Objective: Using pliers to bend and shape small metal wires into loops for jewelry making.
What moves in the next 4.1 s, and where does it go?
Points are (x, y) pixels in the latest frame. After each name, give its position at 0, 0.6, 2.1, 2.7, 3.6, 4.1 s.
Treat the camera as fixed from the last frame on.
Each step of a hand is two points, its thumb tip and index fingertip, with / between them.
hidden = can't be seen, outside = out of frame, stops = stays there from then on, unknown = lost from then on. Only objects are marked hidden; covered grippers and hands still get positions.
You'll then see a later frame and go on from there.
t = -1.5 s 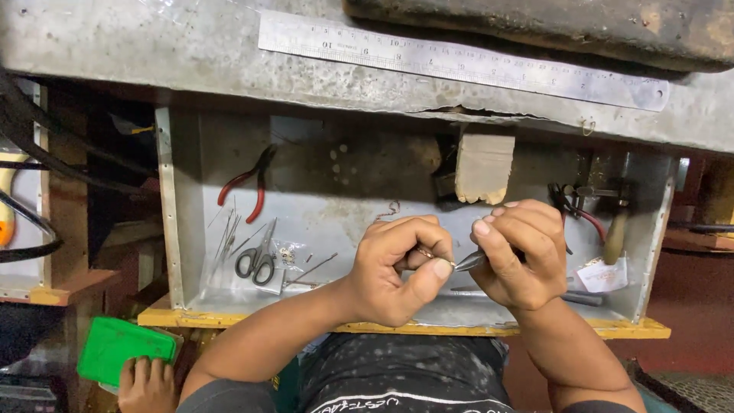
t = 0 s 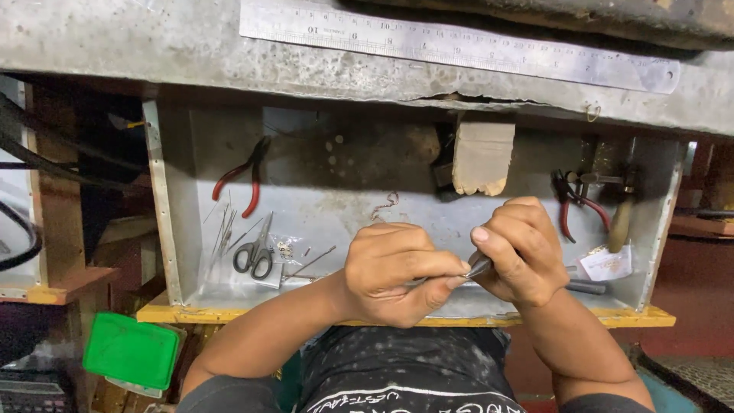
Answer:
black-handled pliers: (493, 258) (497, 265) (493, 194) stops
red-handled wire cutters: (575, 202) (575, 202) (575, 202) (566, 199) (506, 213) (507, 218)
small metal wire piece: (459, 275) (462, 280) (450, 262) (445, 261) (456, 236) (455, 239)
left hand: (461, 273)/(468, 272) (463, 275)/(468, 280) (449, 264)/(455, 256) (444, 262)/(446, 255) (457, 233)/(458, 229) (450, 243)/(456, 231)
right hand: (470, 242)/(469, 231) (482, 249)/(473, 240) (555, 184)/(555, 162) (581, 188)/(590, 174) (465, 232)/(452, 219) (469, 233)/(453, 215)

